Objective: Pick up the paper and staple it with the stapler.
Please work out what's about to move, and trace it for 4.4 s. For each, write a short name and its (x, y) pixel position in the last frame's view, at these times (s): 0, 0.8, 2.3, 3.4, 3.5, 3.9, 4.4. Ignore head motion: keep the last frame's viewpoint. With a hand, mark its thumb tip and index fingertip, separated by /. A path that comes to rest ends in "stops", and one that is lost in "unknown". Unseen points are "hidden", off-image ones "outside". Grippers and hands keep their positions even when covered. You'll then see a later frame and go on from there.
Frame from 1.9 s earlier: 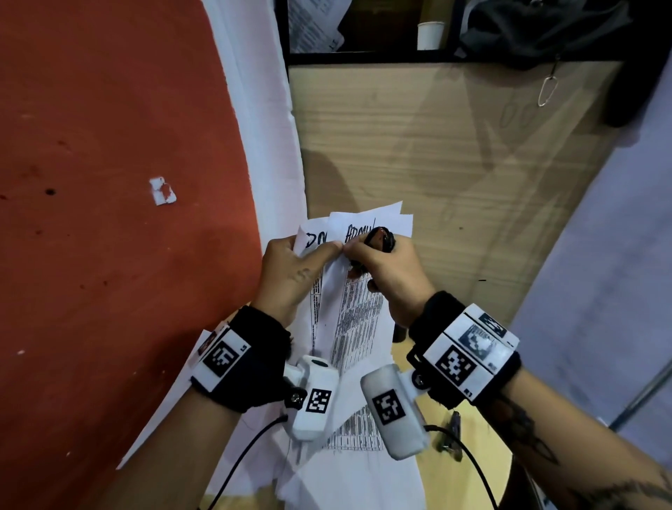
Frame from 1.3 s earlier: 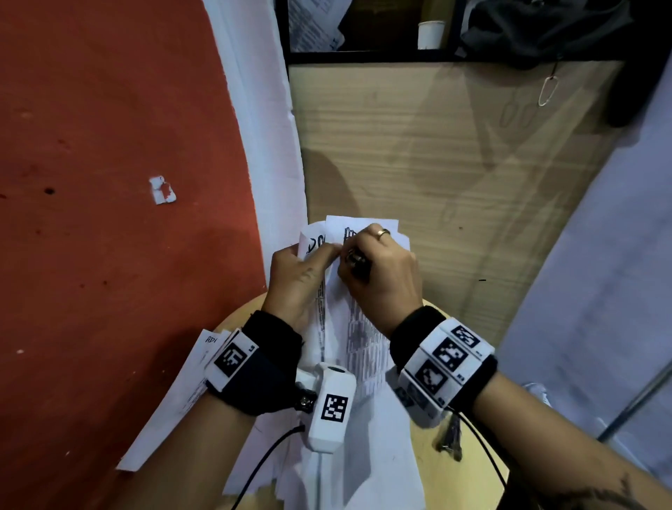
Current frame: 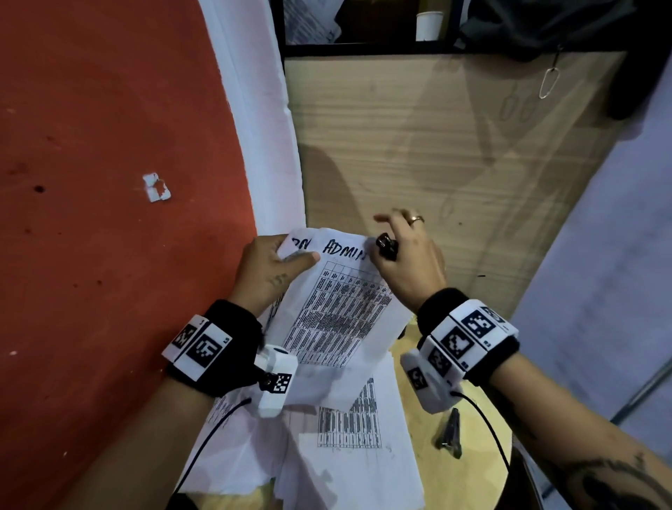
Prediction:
small black stapler: (386, 247) (383, 238) (351, 253) (354, 256) (353, 253) (367, 243) (372, 255)
printed ADMIN paper set: (336, 315) (360, 324) (354, 345) (350, 348) (349, 348) (349, 350) (350, 333)
left hand: (321, 253)/(323, 250) (345, 245)/(336, 253) (341, 250)/(342, 250) (336, 257)/(343, 247) (337, 254)/(348, 241) (339, 242)/(348, 243) (336, 234)/(334, 240)
right hand: (368, 242)/(372, 223) (361, 241)/(369, 241) (335, 269)/(334, 228) (332, 262)/(335, 235) (331, 264)/(336, 233) (335, 265)/(343, 221) (358, 260)/(366, 243)

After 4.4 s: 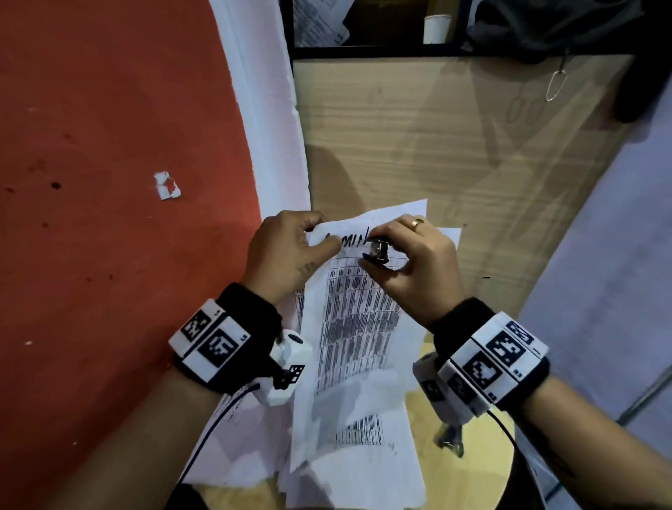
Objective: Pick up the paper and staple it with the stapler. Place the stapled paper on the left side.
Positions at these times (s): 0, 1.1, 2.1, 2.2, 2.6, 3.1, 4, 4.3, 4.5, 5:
small black stapler: (377, 251) (396, 277) (369, 424) (372, 429) (371, 421) (374, 426) (387, 310) (401, 295) (409, 280) (434, 247)
printed ADMIN paper set: (355, 326) (330, 290) (218, 390) (218, 389) (198, 390) stops
printed ADMIN paper set: (362, 442) (362, 442) (362, 442) (362, 442) (362, 442) (353, 430) (363, 370) (370, 350) (378, 333) (380, 314)
left hand: (343, 230)/(340, 236) (278, 209)/(268, 210) (200, 383)/(182, 378) (202, 379)/(183, 377) (288, 360)/(279, 348) (328, 376)/(309, 372) (334, 346)/(332, 332) (343, 328)/(331, 333) (336, 288)/(300, 272) (346, 247)/(346, 238)
right hand: (363, 256)/(371, 240) (382, 292)/(379, 273) (360, 446)/(366, 427) (362, 446)/(371, 426) (361, 436)/(373, 440) (361, 441)/(373, 433) (376, 329)/(379, 304) (385, 317)/(387, 291) (392, 308)/(391, 276) (411, 281)/(406, 247)

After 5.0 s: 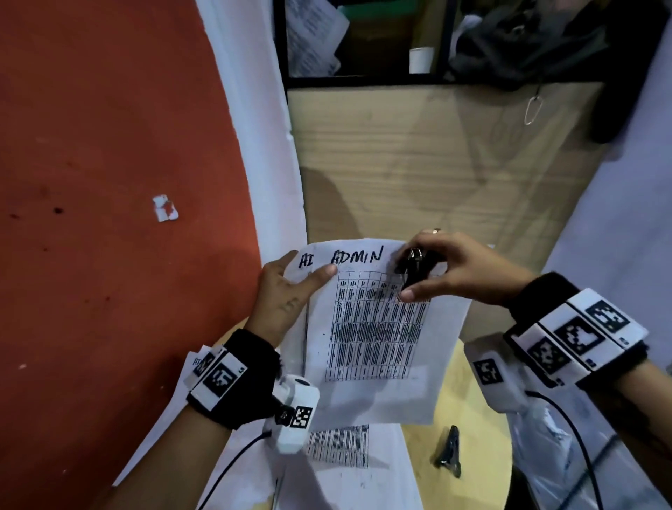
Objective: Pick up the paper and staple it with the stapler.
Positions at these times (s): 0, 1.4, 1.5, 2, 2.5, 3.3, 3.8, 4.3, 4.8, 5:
small black stapler: (416, 265) (349, 257) (351, 258) (354, 260) (355, 261) (357, 268) (365, 260) (399, 240) (376, 261) (374, 259)
printed ADMIN paper set: (373, 331) (369, 340) (370, 341) (364, 345) (367, 349) (374, 357) (370, 347) (364, 345) (353, 349) (353, 350)
left hand: (334, 267)/(334, 258) (334, 249)/(333, 238) (335, 250)/(333, 243) (340, 255)/(342, 250) (339, 258)/(344, 251) (346, 262)/(350, 250) (351, 263)/(355, 255) (355, 256)/(348, 262) (345, 262)/(348, 255) (339, 261)/(344, 259)
right hand: (393, 297)/(391, 265) (336, 272)/(335, 236) (337, 270)/(337, 237) (341, 274)/(339, 240) (341, 275)/(342, 247) (348, 276)/(352, 258) (346, 270)/(350, 249) (365, 252)/(380, 229) (345, 260)/(346, 261) (343, 261)/(343, 262)

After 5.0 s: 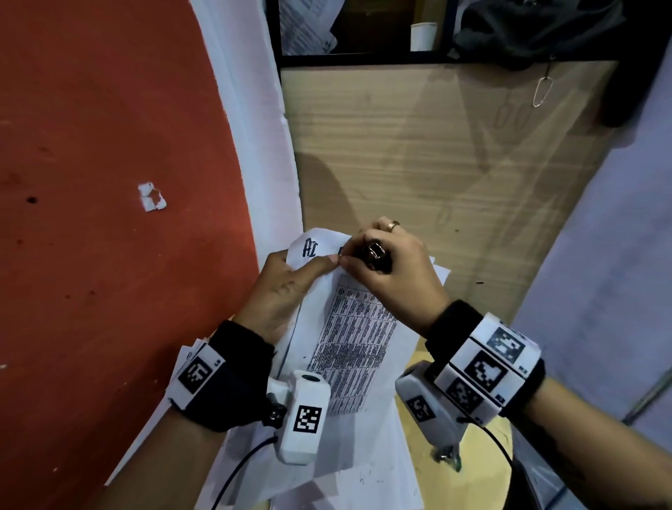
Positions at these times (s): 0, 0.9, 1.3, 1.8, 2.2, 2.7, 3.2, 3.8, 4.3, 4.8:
small black stapler: (376, 254) (380, 251) (376, 250) (403, 285) (398, 304) (369, 248) (390, 228) (359, 262) (346, 257) (344, 262)
printed ADMIN paper set: (352, 349) (351, 348) (350, 343) (345, 332) (332, 312) (331, 316) (341, 333) (342, 354) (345, 360) (341, 363)
left hand: (337, 256)/(343, 254) (340, 263)/(347, 253) (339, 257)/(348, 259) (317, 238)/(317, 249) (307, 236)/(307, 249) (305, 242)/(310, 245) (328, 254)/(318, 246) (323, 250)/(325, 239) (331, 250)/(335, 236) (332, 252)/(333, 238)
right hand: (342, 256)/(342, 257) (344, 262)/(348, 268) (341, 260)/(346, 270) (380, 297)/(395, 306) (402, 310)/(398, 313) (345, 251)/(342, 242) (357, 217)/(359, 224) (326, 281)/(336, 232) (329, 275)/(332, 234) (328, 277)/(327, 241)

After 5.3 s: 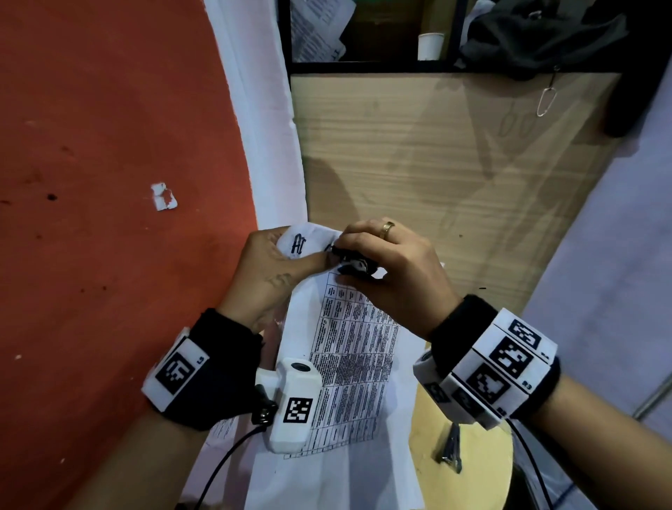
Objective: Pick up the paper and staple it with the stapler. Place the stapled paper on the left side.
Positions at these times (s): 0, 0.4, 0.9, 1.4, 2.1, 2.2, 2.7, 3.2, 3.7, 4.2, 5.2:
small black stapler: (354, 262) (360, 258) (380, 251) (410, 347) (391, 400) (389, 402) (390, 412) (375, 439) (381, 350) (384, 296) (422, 237)
printed ADMIN paper set: (349, 366) (352, 366) (355, 362) (256, 379) (236, 389) (235, 392) (238, 402) stops
printed ADMIN paper set: (353, 414) (353, 414) (353, 414) (353, 414) (353, 414) (353, 414) (336, 352) (349, 383) (353, 361) (356, 339) (383, 321)
left hand: (345, 255)/(340, 240) (342, 257)/(345, 237) (321, 253)/(321, 246) (241, 293)/(238, 284) (224, 335)/(220, 327) (223, 339)/(218, 328) (324, 383)/(303, 369) (321, 392)/(306, 387) (332, 370)/(328, 358) (326, 315)/(296, 316) (352, 246)/(340, 229)
right hand: (337, 271)/(337, 244) (337, 272)/(341, 245) (347, 266)/(359, 246) (392, 361)/(404, 352) (381, 412)/(387, 402) (378, 416)/(384, 406) (379, 427)/(386, 415) (363, 459)/(376, 440) (368, 366)/(375, 347) (365, 322)/(368, 297) (382, 281)/(392, 241)

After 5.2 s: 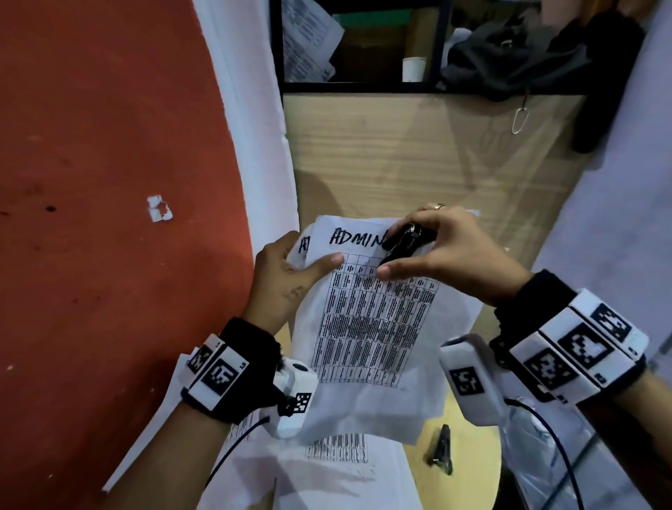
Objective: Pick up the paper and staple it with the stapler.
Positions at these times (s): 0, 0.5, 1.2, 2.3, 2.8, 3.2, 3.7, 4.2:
small black stapler: (405, 241) (405, 246) (400, 254) (363, 242) (365, 241) (374, 240) (367, 249) (386, 319)
printed ADMIN paper set: (373, 321) (361, 324) (362, 329) (350, 334) (366, 344) (375, 346) (360, 338) (332, 323)
left hand: (343, 250)/(331, 235) (337, 240)/(337, 226) (343, 236)/(338, 240) (343, 227)/(313, 253) (345, 232)/(331, 251) (342, 237)/(337, 240) (342, 230)/(340, 247) (316, 243)/(310, 263)
right hand: (370, 279)/(380, 246) (367, 282)/(376, 247) (368, 289)/(377, 249) (339, 254)/(347, 221) (338, 251)/(348, 228) (342, 258)/(352, 226) (343, 257)/(354, 236) (373, 329)/(383, 317)

